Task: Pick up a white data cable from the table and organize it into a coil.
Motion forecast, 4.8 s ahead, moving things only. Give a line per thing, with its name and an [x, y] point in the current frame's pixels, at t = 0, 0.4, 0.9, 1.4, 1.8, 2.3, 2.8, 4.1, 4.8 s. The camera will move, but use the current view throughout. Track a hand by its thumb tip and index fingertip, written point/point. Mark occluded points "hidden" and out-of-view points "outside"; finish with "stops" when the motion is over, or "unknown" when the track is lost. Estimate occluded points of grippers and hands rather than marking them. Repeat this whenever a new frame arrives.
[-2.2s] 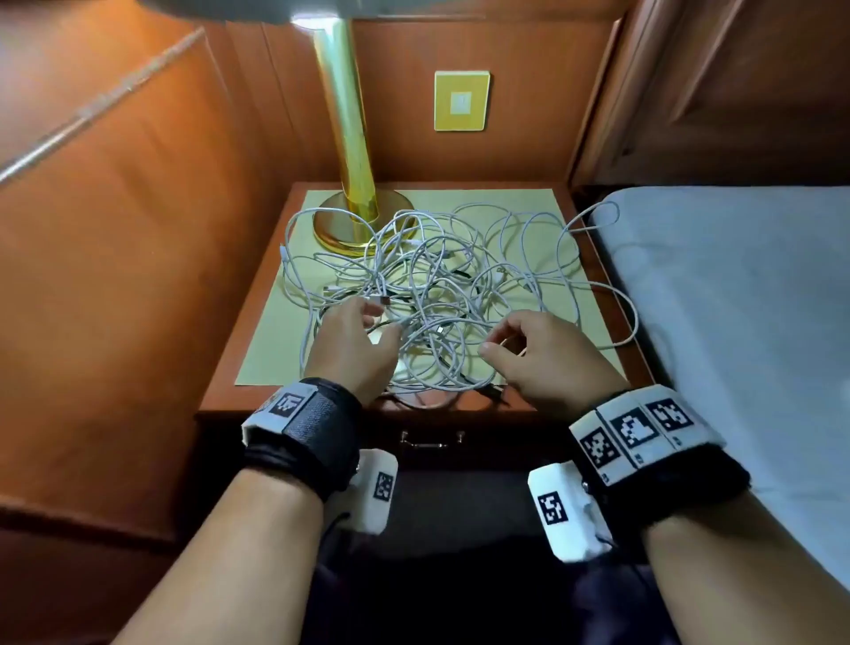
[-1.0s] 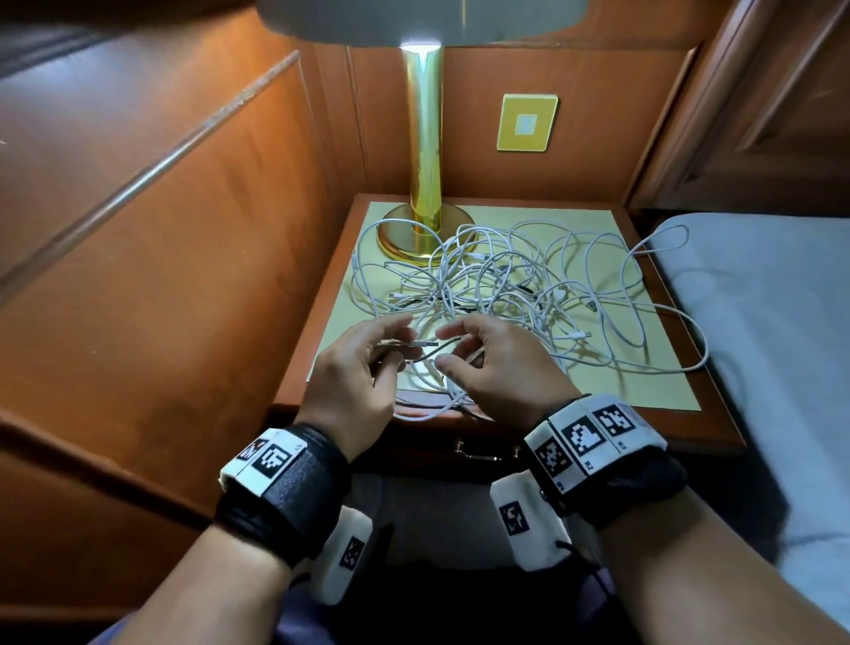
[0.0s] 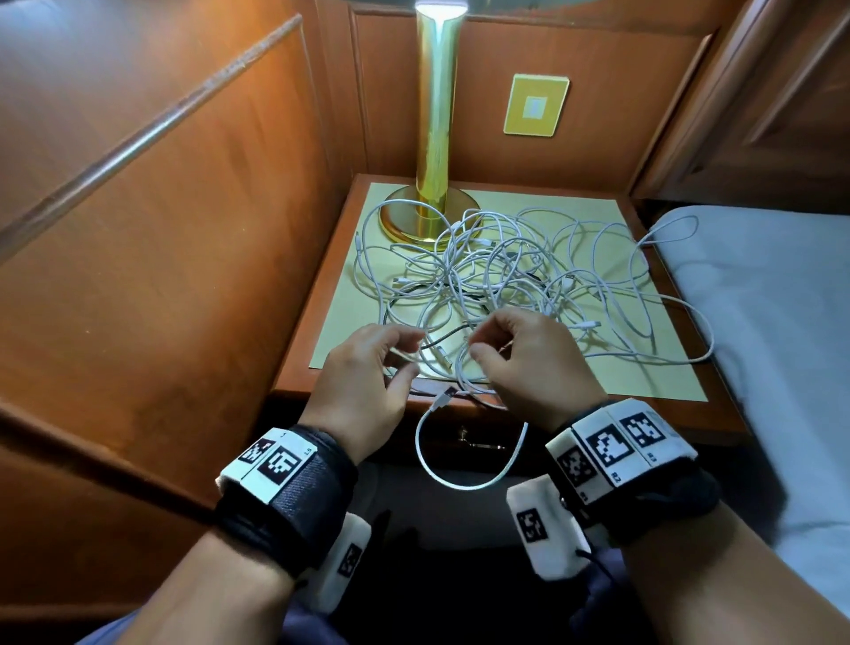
white data cable: [467, 487] [530, 467] [576, 466] [579, 433] [676, 310] [708, 370] [726, 306] [542, 574] [572, 638]
left hand: [415, 363]/[425, 336] [443, 404]/[440, 399] [476, 433]/[472, 427] [525, 426]/[525, 423] [539, 347]/[547, 351] [631, 364]/[636, 278] [643, 375]/[658, 367] [420, 560]/[437, 531] [513, 627]/[539, 635]
right hand: [474, 341]/[470, 344] [536, 380]/[562, 399] [563, 396]/[593, 395] [599, 389]/[600, 374] [674, 324]/[684, 276] [766, 328]/[735, 351] outside/[833, 370] [650, 615]/outside outside

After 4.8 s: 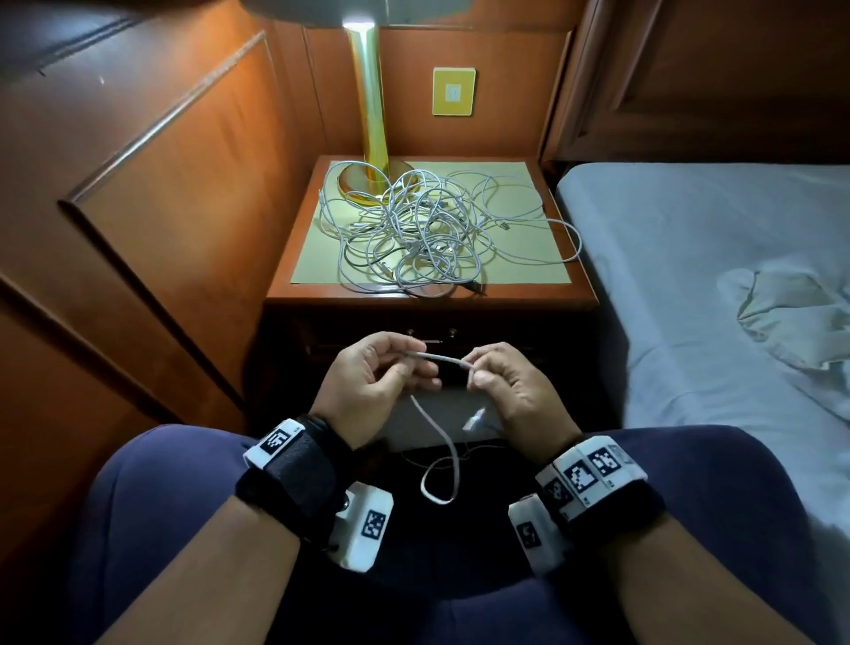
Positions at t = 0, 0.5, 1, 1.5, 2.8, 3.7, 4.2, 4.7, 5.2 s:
white data cable: [441, 359] [449, 317] [460, 317] [453, 306] [448, 339] [459, 346] [465, 342] [457, 348] [452, 349]
left hand: [409, 358]/[422, 356] [408, 345]/[400, 362] [432, 338]/[411, 318] [399, 343]/[397, 347] [418, 331]/[429, 330] [440, 339]/[444, 338] [443, 344]/[447, 336] [440, 331]/[440, 339] [440, 332]/[443, 337]
right hand: [474, 373]/[467, 388] [562, 324]/[555, 319] [552, 330]/[537, 329] [536, 327]/[522, 327] [480, 365]/[460, 345] [475, 355]/[484, 351] [494, 341]/[480, 328] [480, 362]/[465, 356] [484, 347]/[462, 357]

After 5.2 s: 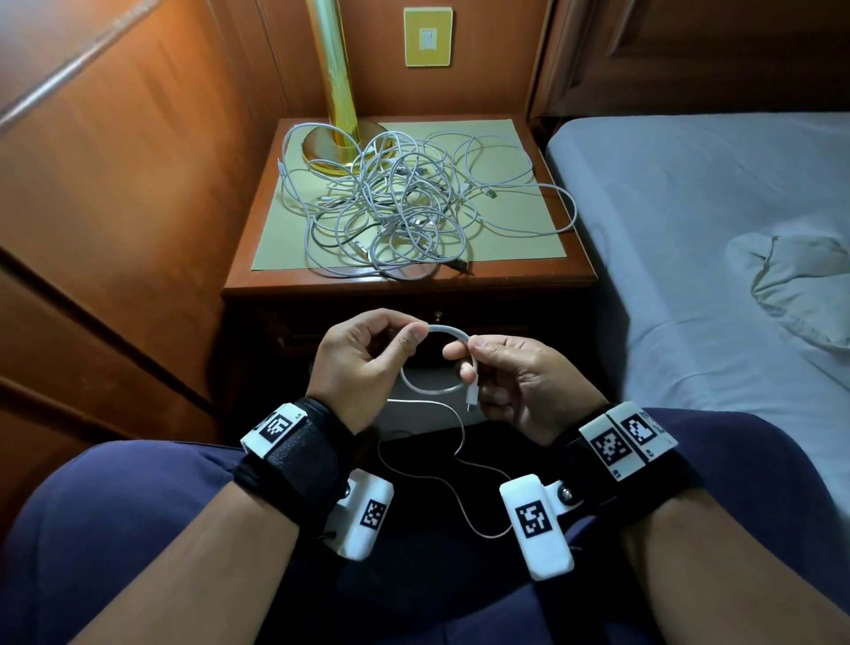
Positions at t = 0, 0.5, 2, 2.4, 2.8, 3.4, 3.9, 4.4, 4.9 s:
white data cable: [436, 346] [455, 303] [458, 340] [438, 373] [435, 380] [456, 372] [464, 396] [449, 380] [444, 366]
left hand: [421, 326]/[424, 331] [376, 314]/[363, 318] [448, 360]/[429, 366] [441, 347]/[428, 336] [434, 336]/[426, 374] [426, 332]/[458, 325] [399, 359]/[405, 357] [404, 354]/[424, 362] [436, 364]/[440, 333]
right hand: [472, 340]/[447, 355] [515, 308]/[498, 316] [460, 352]/[457, 370] [457, 351]/[459, 376] [457, 339]/[457, 374] [497, 340]/[512, 382] [513, 365]/[528, 403] [480, 353]/[485, 389] [476, 344]/[466, 385]

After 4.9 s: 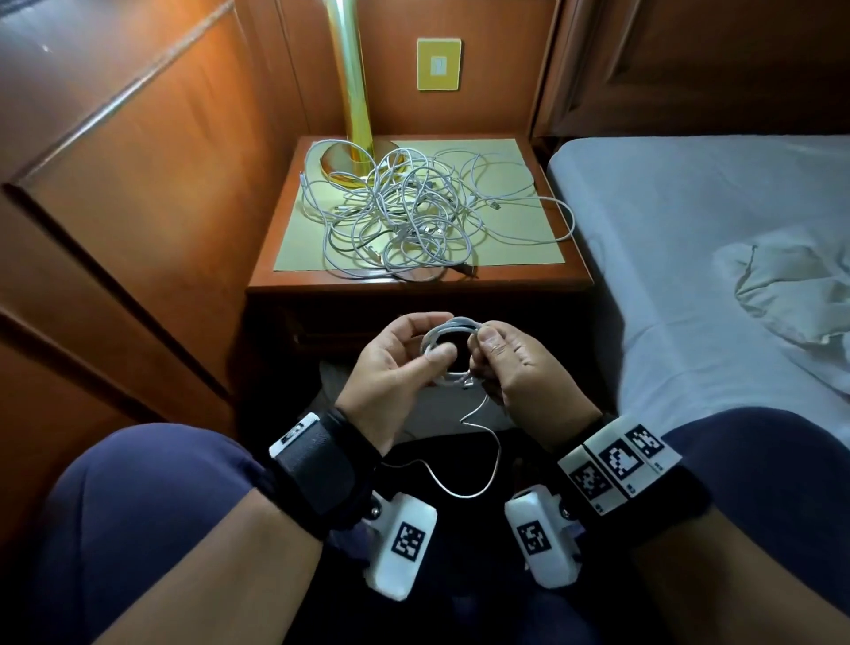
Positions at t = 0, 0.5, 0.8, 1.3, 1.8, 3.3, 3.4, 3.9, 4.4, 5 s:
white data cable: [452, 348] [470, 335] [477, 324] [476, 325] [531, 282] [472, 356] [469, 359] [525, 295] [508, 304] [468, 377]
left hand: [444, 346]/[448, 321] [432, 324]/[433, 322] [461, 382]/[464, 328] [490, 393]/[481, 316] [484, 385]/[495, 404] [397, 297]/[397, 329] [396, 299]/[397, 332] [416, 340]/[423, 342] [483, 382]/[480, 385] [446, 335]/[443, 339]
right hand: [480, 329]/[471, 364] [513, 305]/[506, 343] [527, 305]/[525, 324] [519, 309]/[520, 327] [573, 287]/[566, 296] [495, 345]/[505, 385] [486, 353]/[504, 388] [579, 282]/[585, 315] [533, 304]/[509, 341] [496, 344]/[510, 380]

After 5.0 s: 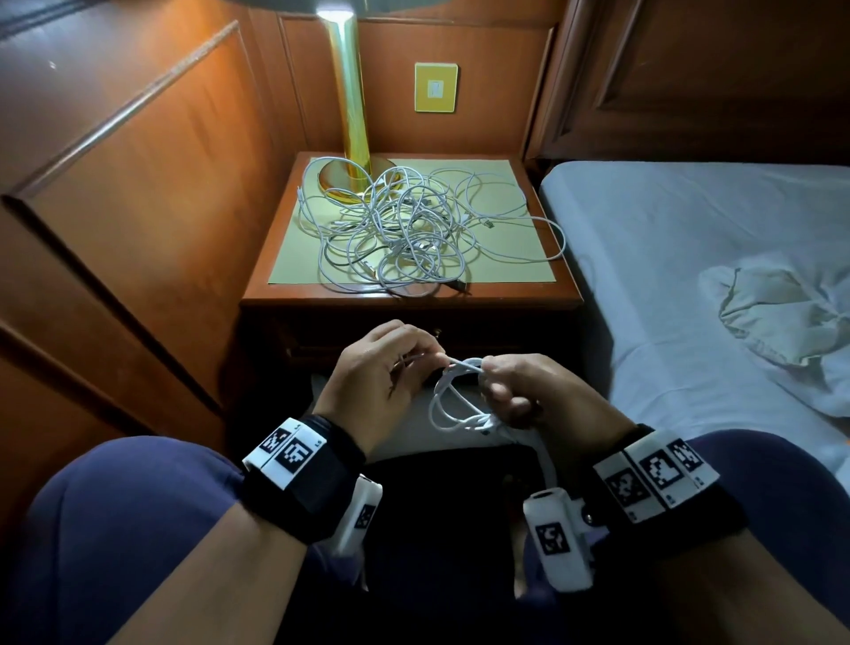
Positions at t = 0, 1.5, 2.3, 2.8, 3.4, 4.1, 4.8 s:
white data cable: [460, 394] [464, 393] [460, 377] [465, 368] [459, 352] [464, 352] [514, 320]
left hand: [438, 351]/[435, 355] [435, 362]/[438, 360] [437, 374]/[445, 354] [459, 375]/[443, 341] [435, 363]/[430, 366] [427, 339]/[416, 374] [437, 381]/[442, 380]
right hand: [488, 361]/[501, 398] [473, 374]/[466, 403] [474, 356]/[480, 394] [475, 350]/[469, 380] [466, 354]/[477, 375] [479, 340]/[482, 356] [550, 307]/[539, 346]

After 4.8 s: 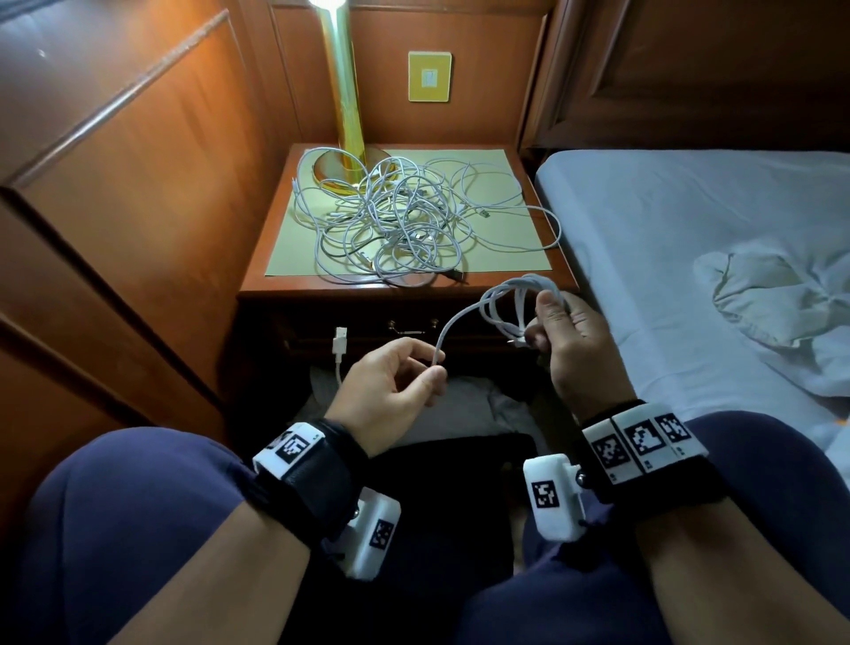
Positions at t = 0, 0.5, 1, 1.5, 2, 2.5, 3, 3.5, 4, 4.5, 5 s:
white data cable: [511, 306] [479, 327] [460, 337] [466, 340] [453, 347] [451, 354] [445, 351] [449, 345] [437, 340] [508, 301] [470, 314]
left hand: [436, 368]/[440, 366] [456, 360]/[466, 365] [438, 351]/[441, 336] [442, 352]/[436, 333] [443, 349]/[439, 345] [435, 358]/[432, 322] [435, 357]/[433, 320] [441, 353]/[436, 329] [441, 347]/[436, 358] [421, 345]/[427, 372] [443, 372]/[455, 367]
right hand: [547, 292]/[536, 331] [506, 308]/[499, 344] [495, 314]/[485, 356] [499, 319]/[481, 336] [479, 333]/[468, 348] [469, 340]/[461, 349] [469, 336]/[467, 352] [470, 333]/[471, 345] [455, 347]/[459, 345] [533, 297]/[529, 309] [497, 314]/[487, 332]

